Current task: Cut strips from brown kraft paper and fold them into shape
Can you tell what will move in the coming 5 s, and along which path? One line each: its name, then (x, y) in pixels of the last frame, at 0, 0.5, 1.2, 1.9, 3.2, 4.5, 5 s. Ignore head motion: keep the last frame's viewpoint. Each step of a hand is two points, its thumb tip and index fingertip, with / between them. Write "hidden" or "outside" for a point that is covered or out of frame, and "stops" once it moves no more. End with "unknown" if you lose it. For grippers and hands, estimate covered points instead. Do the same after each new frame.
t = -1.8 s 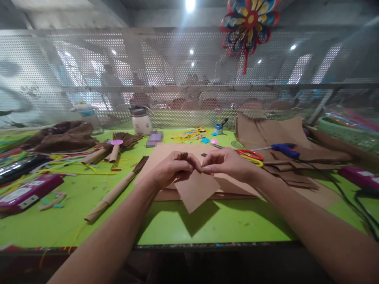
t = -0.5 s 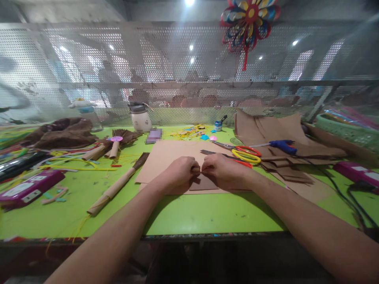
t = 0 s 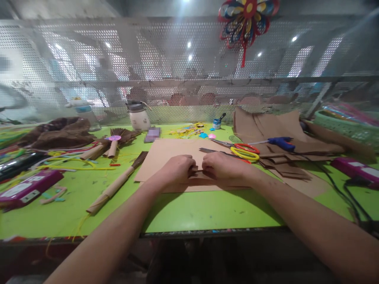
left hand: (193, 172)/(191, 174) (189, 171)/(188, 175) (196, 163)/(189, 172) (198, 167)/(195, 169) (196, 167)/(195, 168) (200, 160)/(198, 164) (189, 170)/(192, 173)
right hand: (209, 172)/(211, 176) (209, 172)/(212, 174) (205, 167)/(201, 169) (204, 164)/(205, 167) (204, 166)/(203, 169) (206, 170)/(206, 173) (204, 170)/(203, 173)

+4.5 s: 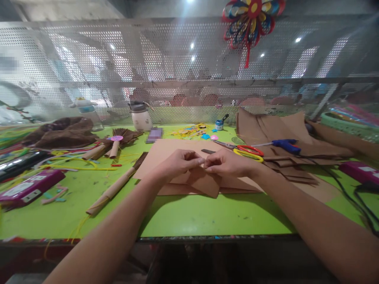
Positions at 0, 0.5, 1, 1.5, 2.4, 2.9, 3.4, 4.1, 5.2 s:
small brown kraft paper sheet: (204, 181) (202, 180) (201, 181) (200, 179) (199, 179) (197, 175) (197, 175) (204, 174) (207, 177)
left hand: (203, 162)/(201, 166) (191, 172)/(194, 175) (195, 174)/(196, 176) (191, 173)/(190, 177) (186, 175)/(193, 175) (199, 162)/(188, 170) (199, 167)/(194, 169) (199, 167)/(198, 172) (195, 171)/(198, 174)
right hand: (208, 172)/(209, 176) (207, 172)/(205, 175) (204, 171)/(200, 176) (213, 176)/(210, 177) (208, 176)/(211, 177) (209, 166)/(209, 168) (206, 163)/(207, 169) (208, 167)/(211, 173) (211, 167)/(212, 170)

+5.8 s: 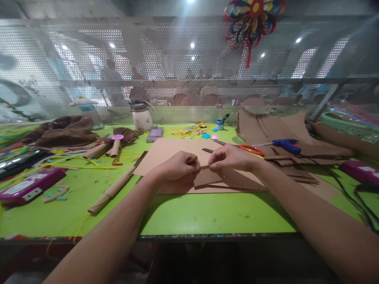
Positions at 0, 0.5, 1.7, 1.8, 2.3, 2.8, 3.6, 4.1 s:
small brown kraft paper sheet: (207, 176) (207, 166) (208, 167) (208, 166) (202, 158) (207, 176) (201, 178) (202, 176)
pleated brown paper strip: hidden hidden (189, 154) (188, 154) (192, 157) (196, 163) hidden hidden
left hand: (196, 170)/(198, 173) (194, 165)/(198, 165) (201, 162)/(197, 166) (200, 161)/(196, 166) (206, 168)/(210, 169) (201, 170)/(199, 173) (196, 173)/(195, 177) (190, 173)/(191, 177)
right hand: (213, 170)/(212, 170) (215, 160)/(211, 162) (210, 159)/(208, 156) (211, 156)/(208, 155) (211, 162)/(209, 163) (209, 167)/(208, 172) (206, 171)/(210, 178) (215, 175)/(217, 176)

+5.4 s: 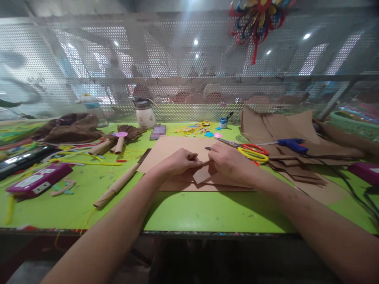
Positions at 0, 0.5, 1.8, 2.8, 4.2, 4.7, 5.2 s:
small brown kraft paper sheet: (203, 174) (206, 172) (212, 168) (209, 177) (205, 174) (202, 173) (201, 168)
left hand: (205, 165)/(198, 170) (207, 168)/(202, 171) (199, 169)/(200, 171) (199, 171)/(199, 175) (194, 170)/(194, 174) (190, 170)/(190, 173) (201, 160)/(190, 167)
right hand: (214, 163)/(215, 167) (209, 164)/(216, 173) (220, 160)/(214, 162) (214, 171)/(211, 174) (218, 172)/(218, 174) (213, 174)/(216, 176) (211, 163)/(210, 167)

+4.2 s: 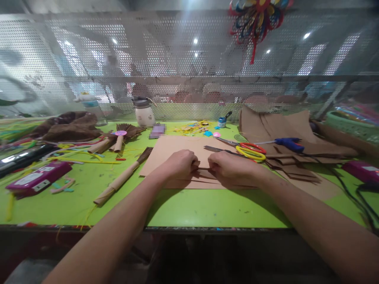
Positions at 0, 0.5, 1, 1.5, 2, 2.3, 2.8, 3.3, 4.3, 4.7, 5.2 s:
small brown kraft paper sheet: (204, 172) (201, 171) (199, 166) (200, 164) (206, 163) (208, 157) (210, 157) (205, 169) stops
pleated brown paper strip: hidden hidden (188, 152) (191, 155) (189, 153) (186, 149) (194, 154) (196, 157) hidden hidden hidden
left hand: (192, 168)/(192, 172) (188, 168)/(188, 171) (200, 158)/(189, 166) (203, 162)/(201, 167) (201, 161)/(197, 168) (203, 157)/(199, 162) (208, 162)/(208, 164) (198, 167)/(202, 168) (198, 170)/(194, 173) (194, 169)/(193, 173) (189, 171)/(189, 173)
right hand: (217, 171)/(216, 172) (211, 172)/(214, 174) (209, 162)/(209, 165) (208, 164)/(203, 163) (209, 158)/(221, 162) (218, 144)/(213, 150) (215, 156)/(211, 157) (209, 168)/(208, 171) (205, 168)/(205, 172) (214, 170)/(210, 172) (215, 171)/(216, 174)

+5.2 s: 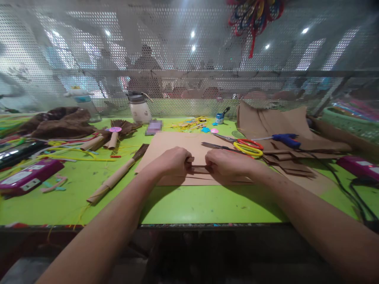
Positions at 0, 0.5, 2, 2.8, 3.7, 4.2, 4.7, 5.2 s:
small brown kraft paper sheet: (200, 168) (199, 168) (197, 164) (202, 157) (205, 153) (207, 158) (199, 160) (198, 165)
left hand: (186, 168)/(186, 169) (187, 168)/(185, 170) (200, 158)/(195, 164) (198, 158)/(195, 166) (203, 156)/(193, 165) (208, 161)/(211, 170) (199, 157)/(198, 157) (188, 166)/(188, 168)
right hand: (212, 168)/(213, 171) (214, 169)/(214, 172) (206, 155)/(201, 158) (205, 153)/(208, 154) (212, 139)/(208, 147) (212, 157)/(207, 159) (205, 163)/(207, 168) (207, 166)/(204, 170)

